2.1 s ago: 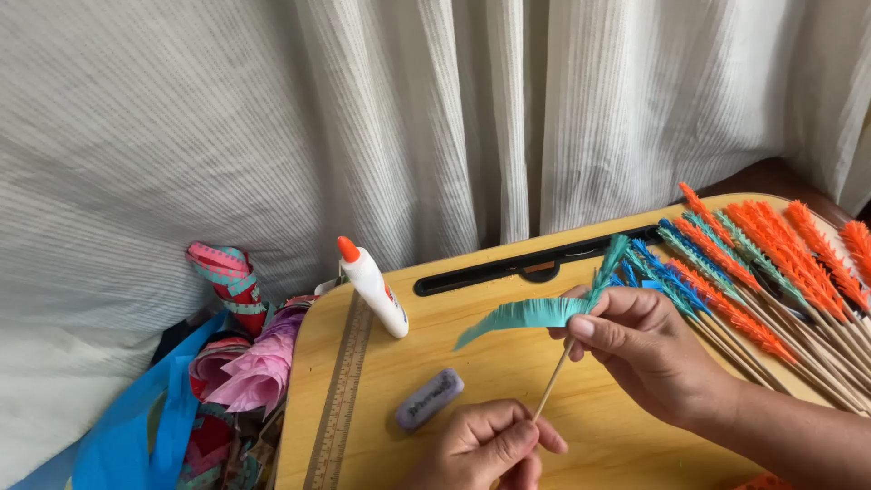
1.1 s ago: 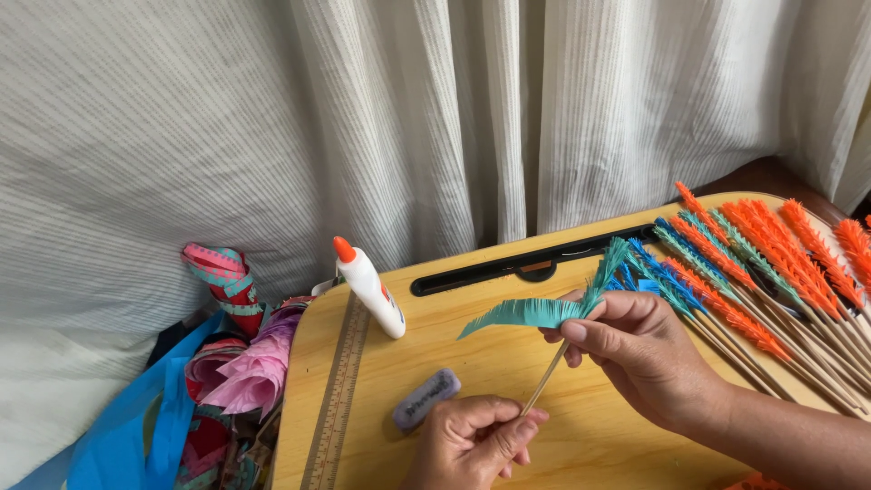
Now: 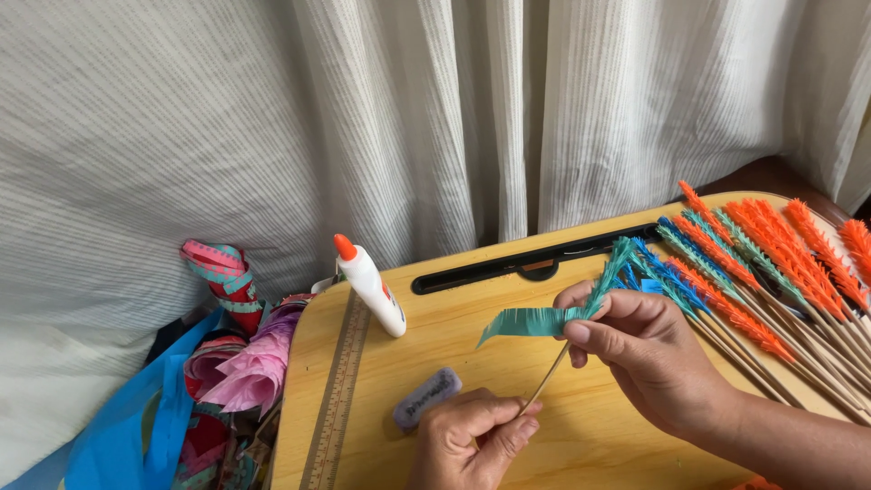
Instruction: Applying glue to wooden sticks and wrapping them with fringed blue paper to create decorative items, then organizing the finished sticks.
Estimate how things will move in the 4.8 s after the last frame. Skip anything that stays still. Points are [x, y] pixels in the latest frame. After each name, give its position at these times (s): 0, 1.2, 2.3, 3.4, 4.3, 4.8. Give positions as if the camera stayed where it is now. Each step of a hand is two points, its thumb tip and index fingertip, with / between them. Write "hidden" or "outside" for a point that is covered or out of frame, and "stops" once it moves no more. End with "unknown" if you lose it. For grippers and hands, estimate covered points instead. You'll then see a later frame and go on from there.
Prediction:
wooden stick wrapped with teal fringed paper: [578, 324] [571, 333] [569, 334] [562, 337] [557, 344] [556, 344]
left hand: [535, 420]/[539, 409] [536, 426]/[544, 447] [541, 426]/[533, 442] [550, 434]/[542, 446] [545, 430]/[551, 451] [540, 426]/[531, 443]
right hand: [574, 335]/[578, 337] [572, 343]/[573, 339] [565, 345]/[573, 334] [563, 350]/[569, 341] [567, 342]/[562, 335] [565, 346]/[557, 341]

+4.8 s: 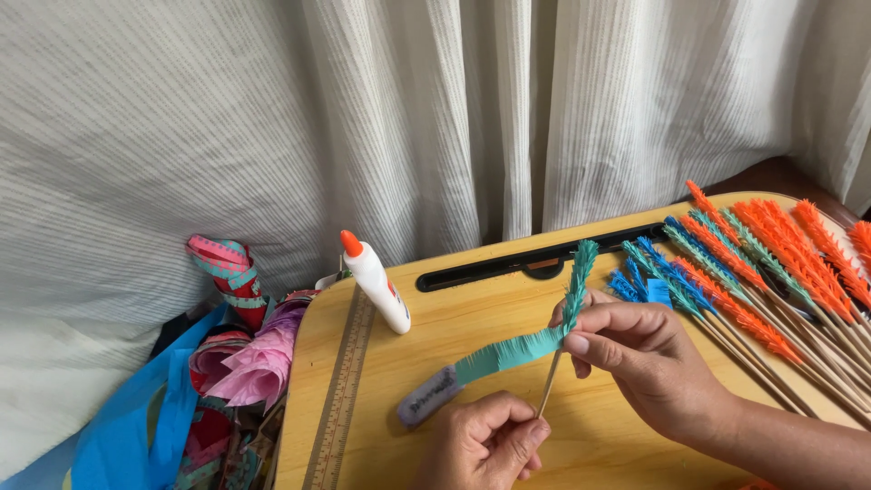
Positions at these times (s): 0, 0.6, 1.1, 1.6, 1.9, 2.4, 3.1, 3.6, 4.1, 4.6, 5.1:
wooden stick wrapped with teal fringed paper: [562, 342] [561, 343] [560, 347] [564, 346] [572, 334] [574, 335] [580, 338] stops
left hand: [545, 423]/[537, 440] [548, 425]/[535, 442] [544, 424]/[531, 443] [543, 424]/[531, 439] [547, 426]/[562, 444] [548, 431]/[555, 451] [553, 431]/[547, 449] [560, 437]/[549, 437] [555, 435]/[558, 460] [557, 440]/[554, 451] [554, 433]/[541, 439]
right hand: [572, 344]/[564, 338] [569, 343]/[565, 351] [566, 352]/[563, 346] [566, 351]/[578, 364] [578, 331]/[575, 330] [580, 337]/[586, 339] [580, 344]/[592, 361] [582, 346]/[589, 350] [582, 351]/[592, 341] [578, 354]/[585, 338] [578, 357]/[585, 348]

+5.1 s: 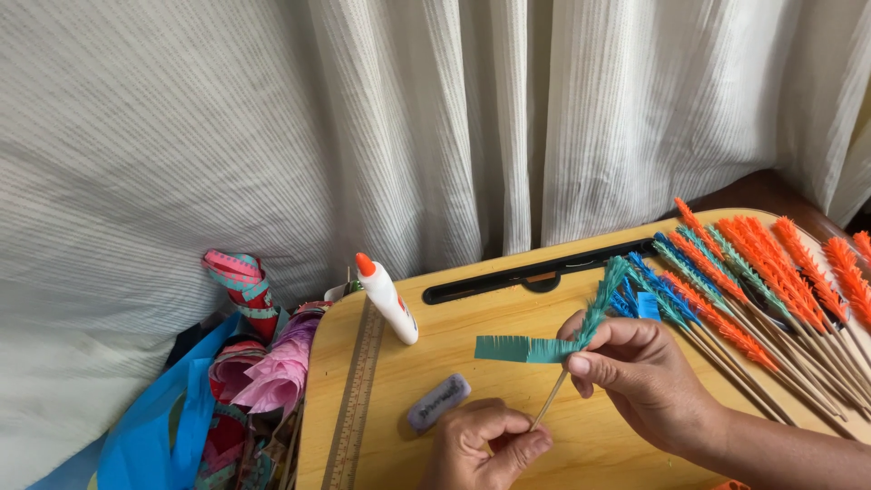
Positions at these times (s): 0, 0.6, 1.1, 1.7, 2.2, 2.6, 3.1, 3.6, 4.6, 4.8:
left hand: [552, 437]/[540, 442] [547, 436]/[557, 456] [546, 434]/[553, 449] [552, 436]/[546, 452] [555, 443]/[545, 454] [556, 443]/[543, 448] [560, 445]/[545, 454] [554, 445]/[556, 452] [558, 445]/[544, 448] [551, 438]/[562, 453]
right hand: [573, 367]/[579, 360] [577, 362]/[574, 356] [576, 370]/[582, 375] [579, 363]/[579, 360] [571, 369]/[577, 369] [569, 378]/[572, 378] [574, 370]/[580, 369] stops

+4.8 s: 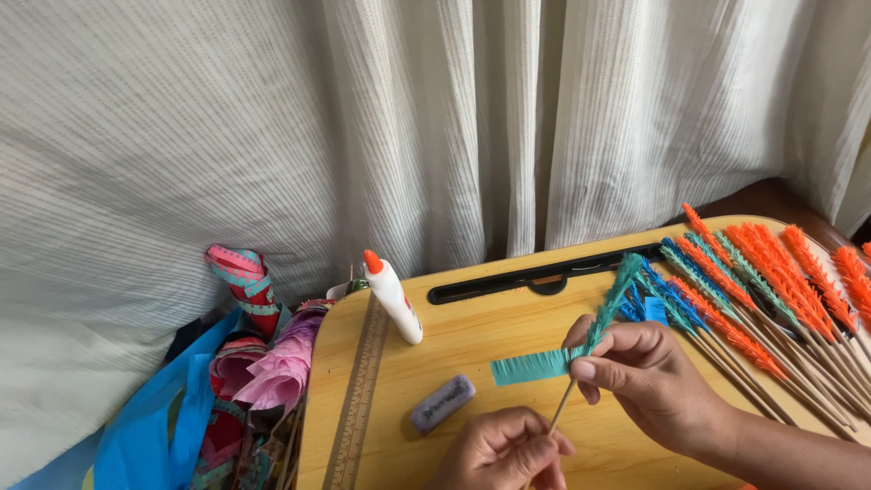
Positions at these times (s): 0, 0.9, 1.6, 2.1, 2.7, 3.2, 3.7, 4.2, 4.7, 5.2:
left hand: [558, 439]/[568, 455] [564, 452]/[563, 460] [551, 443]/[579, 447] [551, 443]/[570, 447] [554, 441]/[566, 443] [553, 438]/[564, 436] [560, 459]/[574, 463] [563, 456]/[568, 456] [561, 453]/[555, 453] [568, 461]/[557, 452]

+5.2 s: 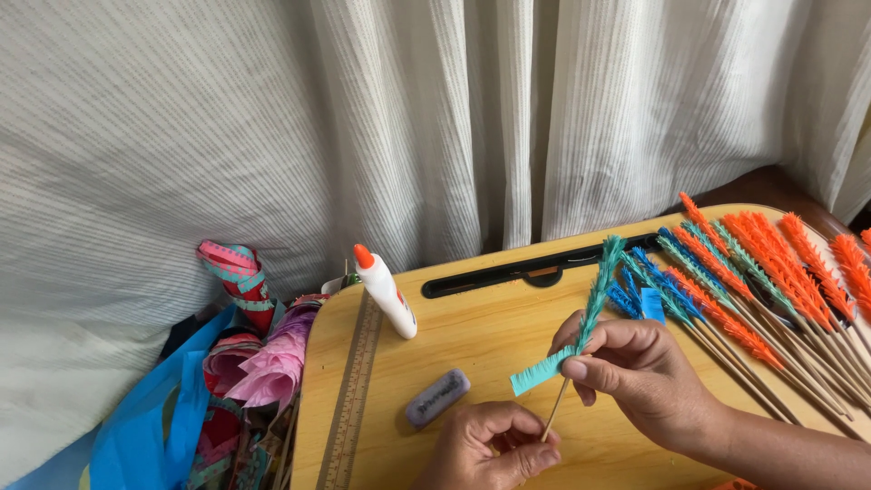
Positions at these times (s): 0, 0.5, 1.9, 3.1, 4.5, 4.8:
wooden stick wrapped with teal fringed paper: [578, 348] [575, 347] [584, 337] stops
left hand: [562, 455]/[551, 445] [563, 450]/[548, 446] [548, 439]/[562, 452] stops
right hand: [570, 371]/[576, 371] [567, 369]/[568, 373] [573, 356]/[579, 356] [572, 361]/[573, 359] [576, 344]/[574, 343] [573, 352]/[574, 352]

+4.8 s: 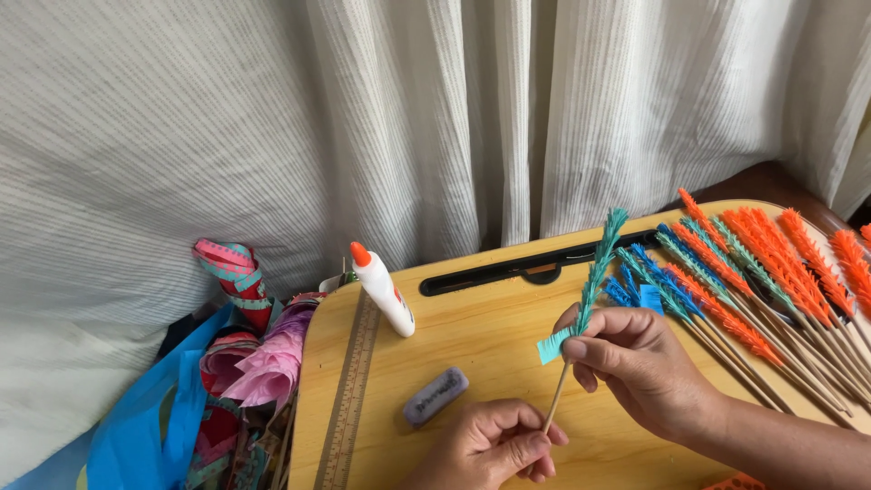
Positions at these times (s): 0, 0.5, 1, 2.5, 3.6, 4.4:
wooden stick wrapped with teal fringed paper: [580, 328] [581, 331] [580, 335] [577, 339] [569, 351] [561, 344]
left hand: [549, 438]/[558, 445] [552, 440]/[554, 445] [553, 440]/[548, 442] [555, 447]/[556, 454] [532, 417]/[535, 386] [467, 396]/[503, 355]
right hand: [571, 349]/[571, 349] [571, 355]/[569, 351] [569, 358]/[573, 358] [565, 364]/[561, 367] [551, 378]/[547, 381] [564, 358]/[533, 375]

